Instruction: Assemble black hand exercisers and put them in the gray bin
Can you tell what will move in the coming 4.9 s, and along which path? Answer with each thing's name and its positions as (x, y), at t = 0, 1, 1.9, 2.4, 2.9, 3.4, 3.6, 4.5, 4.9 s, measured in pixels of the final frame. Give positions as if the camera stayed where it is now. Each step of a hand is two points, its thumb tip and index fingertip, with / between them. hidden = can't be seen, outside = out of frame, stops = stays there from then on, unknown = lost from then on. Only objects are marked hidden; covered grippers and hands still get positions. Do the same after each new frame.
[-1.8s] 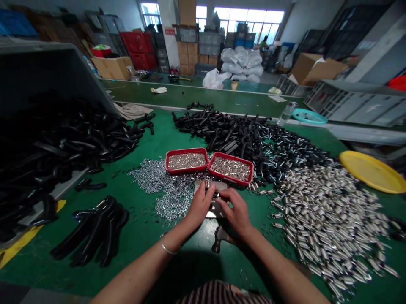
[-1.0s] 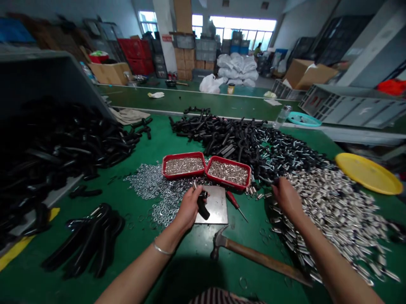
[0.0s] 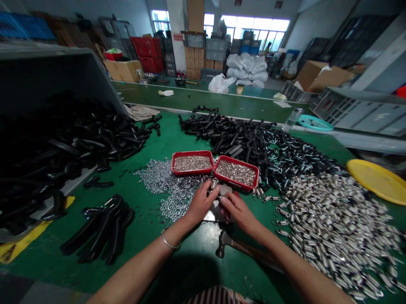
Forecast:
claw hammer with wooden handle: (247, 250) (247, 250) (251, 248) (267, 235) (249, 216) (236, 199) (239, 199) (257, 226) (257, 226)
black hand exerciser with spring: (218, 204) (217, 202) (214, 198) (214, 198) (215, 200) (216, 199) (215, 200) (224, 211) (224, 212)
left hand: (219, 188)/(217, 192) (217, 193)/(217, 193) (228, 169)/(230, 171) (215, 178)/(216, 177) (220, 189)/(214, 189) (219, 211)/(215, 179) (218, 211)/(214, 181) (239, 151)/(240, 147) (233, 144)/(236, 142)
right hand: (222, 196)/(222, 208) (219, 205)/(219, 214) (254, 255)/(249, 247) (269, 245)/(268, 245) (248, 221)/(248, 225) (238, 204)/(238, 207) (240, 202)/(239, 205) (228, 200)/(225, 205) (230, 201)/(225, 204)

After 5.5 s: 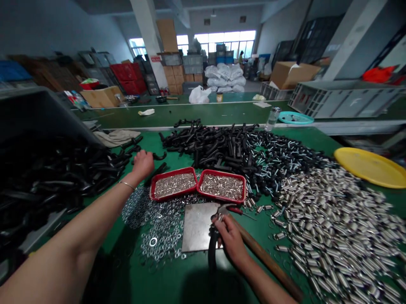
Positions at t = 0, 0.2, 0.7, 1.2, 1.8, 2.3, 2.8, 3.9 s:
black hand exerciser with spring: (213, 241) (215, 240) (214, 248) (210, 239) (204, 237) (200, 235) stops
curved black plastic handle: (152, 171) (158, 156) (195, 245) (201, 230) (199, 226) hidden hidden hidden
left hand: (153, 158)/(152, 153) (163, 165)/(161, 154) (204, 218)/(207, 229) (205, 234)/(205, 233) (207, 244)/(196, 229) (210, 182)/(212, 183) (209, 179)/(210, 178) (194, 224)/(194, 226)
right hand: (217, 220)/(213, 222) (218, 215)/(214, 221) (213, 222)/(216, 230) (210, 233)/(214, 240) (207, 226)/(207, 220) (217, 183)/(218, 183) (221, 180)/(219, 179) (206, 217)/(207, 220)

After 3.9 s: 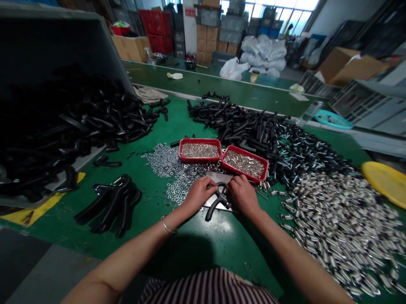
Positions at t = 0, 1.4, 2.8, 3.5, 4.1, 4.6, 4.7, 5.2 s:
claw hammer with wooden handle: hidden (242, 200) (282, 226) stops
red-handled screwdriver: hidden hidden (239, 175) (224, 174) (251, 187) stops
left hand: (217, 187)/(216, 188) (220, 203)/(216, 178) (219, 195)/(216, 185) (218, 195)/(215, 185) (194, 150)/(196, 151) (190, 149)/(191, 149) stops
right hand: (228, 184)/(227, 187) (245, 207)/(245, 207) (232, 175)/(233, 177) (218, 180)/(221, 180) (244, 176)/(244, 176) (221, 186)/(221, 183) (223, 185)/(224, 185) (218, 160)/(216, 160)

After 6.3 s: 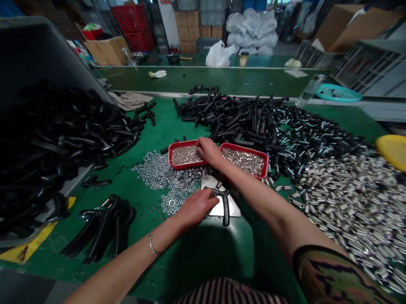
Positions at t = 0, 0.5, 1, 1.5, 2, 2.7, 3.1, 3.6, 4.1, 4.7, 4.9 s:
red-handled screwdriver: (248, 193) (248, 193) (248, 193) (248, 193) (248, 193) (248, 193) (248, 193) (248, 189) (247, 185) (236, 180) (231, 184)
left hand: (213, 203)/(218, 201) (218, 198)/(219, 195) (212, 195)/(212, 196) (216, 200)/(219, 199) (219, 209)/(221, 207) (206, 197)/(207, 197) (208, 196)/(209, 195) (217, 194)/(215, 194) stops
right hand: (198, 145)/(196, 146) (219, 177)/(218, 176) (220, 177)/(218, 176) (226, 190)/(225, 191) (227, 190)/(223, 189) (219, 196)/(220, 197) (220, 192)/(222, 195) (245, 193)/(250, 191) (241, 189)/(243, 185) (231, 183)/(234, 181) (223, 187)/(228, 184)

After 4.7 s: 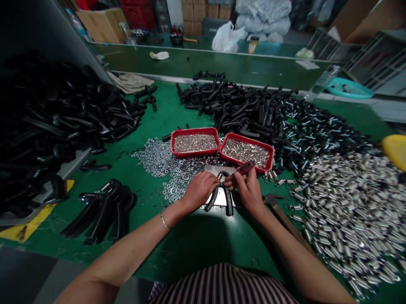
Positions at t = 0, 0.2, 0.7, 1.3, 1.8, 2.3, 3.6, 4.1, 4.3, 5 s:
claw hammer with wooden handle: (291, 227) (291, 227) (291, 227) (291, 227) (291, 227) (291, 227) (291, 227) (291, 227) (301, 240) (267, 210)
red-handled screwdriver: (242, 171) (236, 174) (249, 177) (251, 182) stops
left hand: (220, 183)/(219, 183) (220, 184)/(219, 183) (219, 185)/(219, 184) (201, 155)/(204, 153) (185, 140)/(187, 140) (191, 149)/(194, 149) (223, 189)/(223, 188) (222, 201)/(223, 200) (225, 199)/(224, 199) (203, 189)/(205, 187)
right hand: (237, 173)/(239, 171) (228, 176)/(233, 174) (250, 180)/(253, 176) (221, 192)/(221, 196) (221, 197)/(221, 198) (223, 198)/(222, 194) (229, 203)/(225, 192) (253, 217)/(249, 211) (283, 231)/(281, 222) (263, 216)/(265, 222)

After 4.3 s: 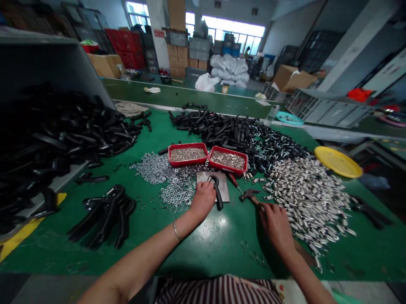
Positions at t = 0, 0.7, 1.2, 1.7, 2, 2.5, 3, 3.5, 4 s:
claw hammer with wooden handle: (273, 216) (245, 192) (234, 188) (248, 190) (245, 191) (240, 175) (230, 175) (244, 190) (246, 205)
black hand exerciser with spring: (215, 189) (211, 188) (211, 187) (213, 188) (213, 188) (214, 185) (215, 186) (212, 193) (78, 213)
left hand: (216, 193)/(215, 195) (199, 184)/(201, 183) (199, 171)/(200, 173) (212, 171)/(213, 173) (213, 172)/(212, 174) (214, 180)/(213, 178) (211, 184)/(212, 186) (208, 195)/(205, 193) (81, 213)/(76, 214)
right hand: (260, 211)/(259, 205) (243, 193)/(245, 200) (232, 189)/(235, 195) (245, 187)/(244, 196) (243, 189)/(243, 198) (239, 176)/(239, 183) (229, 178)/(229, 181) (243, 200)/(243, 192) (240, 202)/(237, 193)

